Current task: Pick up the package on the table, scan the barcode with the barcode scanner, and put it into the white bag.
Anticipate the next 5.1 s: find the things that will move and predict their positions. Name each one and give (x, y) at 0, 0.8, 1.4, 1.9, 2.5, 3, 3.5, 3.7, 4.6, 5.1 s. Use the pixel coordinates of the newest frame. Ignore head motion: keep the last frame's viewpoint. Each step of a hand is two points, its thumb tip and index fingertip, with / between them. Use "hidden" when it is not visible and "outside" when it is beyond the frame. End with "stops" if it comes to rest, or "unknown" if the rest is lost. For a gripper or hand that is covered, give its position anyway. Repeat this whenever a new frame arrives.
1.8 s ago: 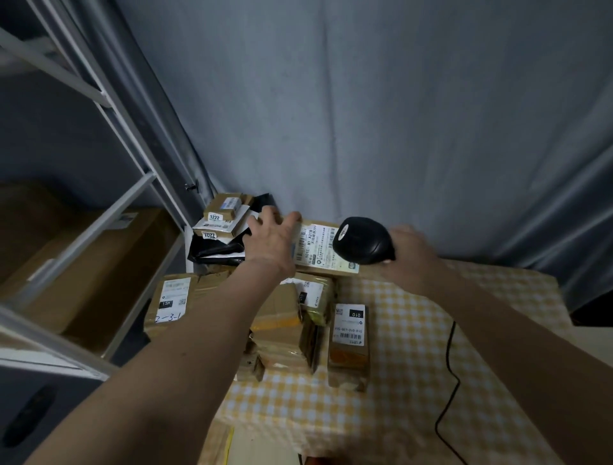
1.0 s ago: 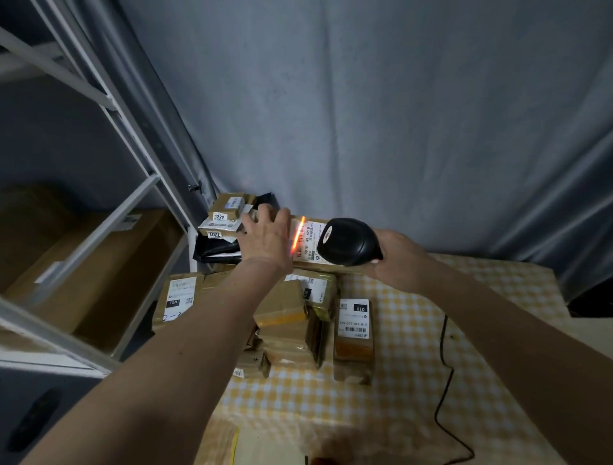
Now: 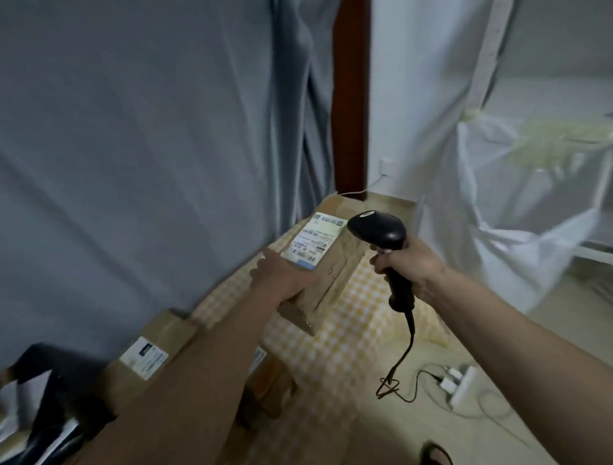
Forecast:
black handheld barcode scanner: (387, 244) (600, 191) outside (594, 157) (554, 192) (551, 194) (521, 169) (501, 166) (402, 355) (304, 348)
long cardboard box with blue-striped white label: (321, 257) (503, 186) (527, 148) (539, 160) (509, 199) (498, 205) hidden hidden hidden hidden
left hand: (325, 273)/(271, 254) (500, 212)/(452, 187) (530, 145)/(503, 162) (531, 148)/(520, 171) (511, 189)/(505, 207) (508, 205)/(490, 211) (490, 190)/(477, 190) (466, 192)/(451, 192) outside outside
right hand: (376, 271)/(371, 257) (579, 210)/(577, 198) (603, 173)/(605, 164) (578, 165)/(578, 161) (543, 190)/(545, 193) (541, 196)/(543, 196) (515, 178)/(519, 175) (502, 176)/(500, 174) (421, 384)/(406, 380) (317, 375)/(305, 371)

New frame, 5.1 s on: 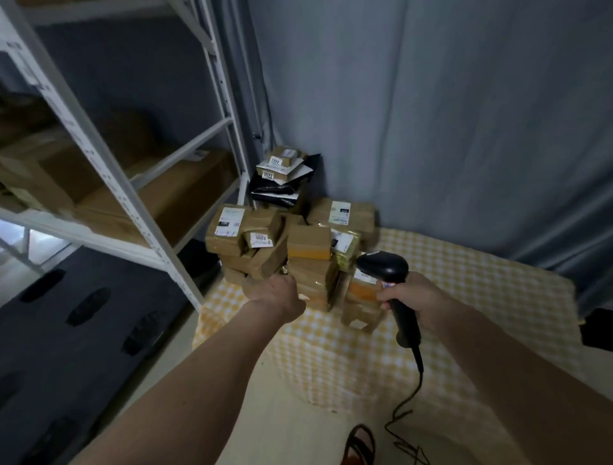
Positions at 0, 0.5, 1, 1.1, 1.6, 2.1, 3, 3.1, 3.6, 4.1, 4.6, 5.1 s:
black handheld barcode scanner: (393, 282) (403, 215) (388, 201) (385, 201) (375, 212) (379, 211) (422, 217) (429, 211) (457, 185) (462, 160) (444, 145) (436, 147)
wide flat cardboard box with 220 label: (342, 217) (342, 217) (344, 211) (343, 214) (342, 230) (382, 226) (401, 228) (405, 218) (418, 195) (392, 163) (370, 168) (365, 170)
left hand: (302, 300)/(290, 290) (336, 220)/(329, 213) (337, 198)/(324, 190) (338, 196)/(326, 191) (331, 209)/(313, 206) (344, 209)/(323, 208) (384, 212)/(382, 214) (383, 215)/(385, 209) (419, 192)/(410, 194) (403, 189)/(405, 184) (393, 187)/(394, 178) (388, 191)/(389, 182)
right hand: (378, 301)/(376, 292) (393, 228)/(392, 224) (379, 208)/(380, 208) (377, 208)/(379, 206) (367, 217)/(370, 218) (372, 218)/(373, 216) (410, 218)/(413, 220) (417, 213)/(419, 211) (447, 197)/(448, 193) (444, 165)/(446, 169) (423, 151)/(421, 155) (416, 150)/(415, 159)

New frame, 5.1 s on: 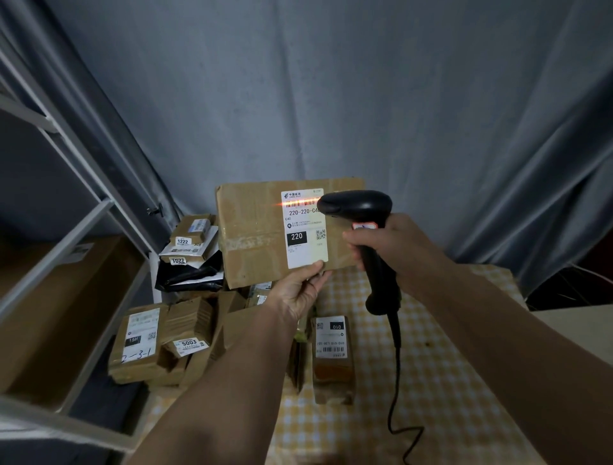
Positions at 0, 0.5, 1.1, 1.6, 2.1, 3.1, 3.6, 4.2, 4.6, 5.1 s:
black handheld barcode scanner: (368, 227) (360, 235) (424, 256) (608, 425) hidden hidden hidden outside outside outside
wide flat cardboard box with 220 label: (290, 231) (289, 235) (363, 259) (453, 343) outside outside outside outside outside outside
left hand: (325, 269)/(322, 257) (319, 276)/(318, 265) (338, 256)/(322, 246) (471, 358)/(439, 320) outside outside outside outside outside outside
right hand: (346, 237)/(347, 245) (337, 243)/(337, 248) (395, 262)/(403, 257) (543, 413)/(558, 406) outside unknown

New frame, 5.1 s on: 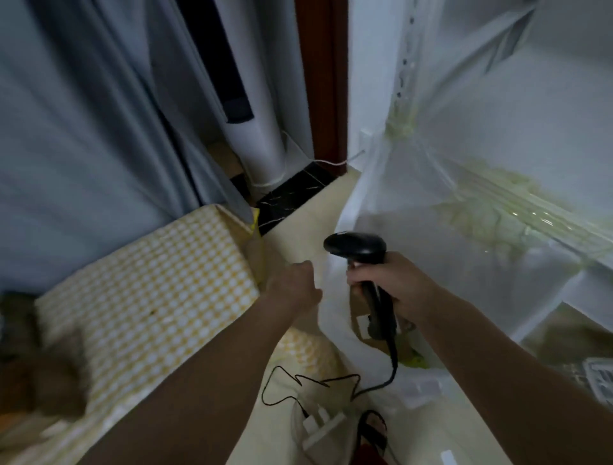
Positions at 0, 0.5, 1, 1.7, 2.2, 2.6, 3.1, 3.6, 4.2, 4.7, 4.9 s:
black handheld barcode scanner: (365, 264) (69, 411) outside outside outside outside outside outside outside outside outside
left hand: (321, 286)/(308, 270) outside/(7, 458) outside outside outside outside outside (12, 325)/outside outside outside outside
right hand: (346, 278)/(347, 277) (47, 451)/(58, 436) outside outside outside outside outside outside outside outside outside

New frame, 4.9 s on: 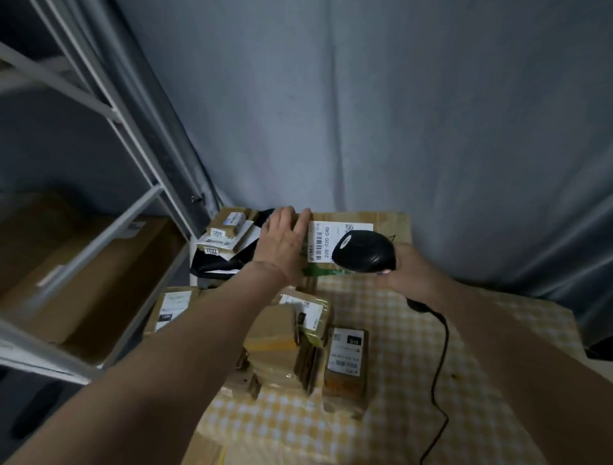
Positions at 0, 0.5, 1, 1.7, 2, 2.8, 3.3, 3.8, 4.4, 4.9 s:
black handheld barcode scanner: (368, 254) (299, 292) (242, 328) outside outside hidden hidden hidden hidden hidden
narrow cardboard box with green print: (345, 242) (278, 272) (228, 299) (326, 373) outside hidden hidden hidden hidden hidden
left hand: (305, 275)/(306, 206) (238, 294)/(241, 220) (194, 322)/(193, 242) (318, 410)/(281, 327) outside/(403, 396) unknown
right hand: (371, 283)/(360, 261) (312, 323)/(310, 313) (253, 365)/(246, 342) outside outside unknown

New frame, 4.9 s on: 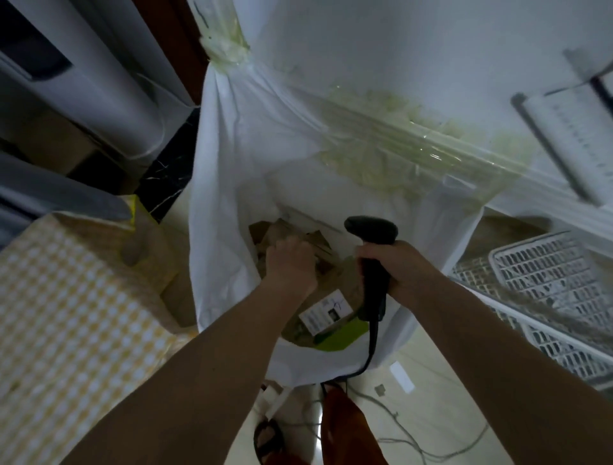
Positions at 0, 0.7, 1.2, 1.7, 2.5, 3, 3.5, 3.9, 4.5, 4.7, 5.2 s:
black handheld barcode scanner: (374, 249) (16, 454) outside hidden outside outside outside outside outside outside hidden
left hand: (315, 270)/(305, 253) (10, 454)/outside outside unknown
right hand: (354, 256)/(357, 258) outside outside unknown

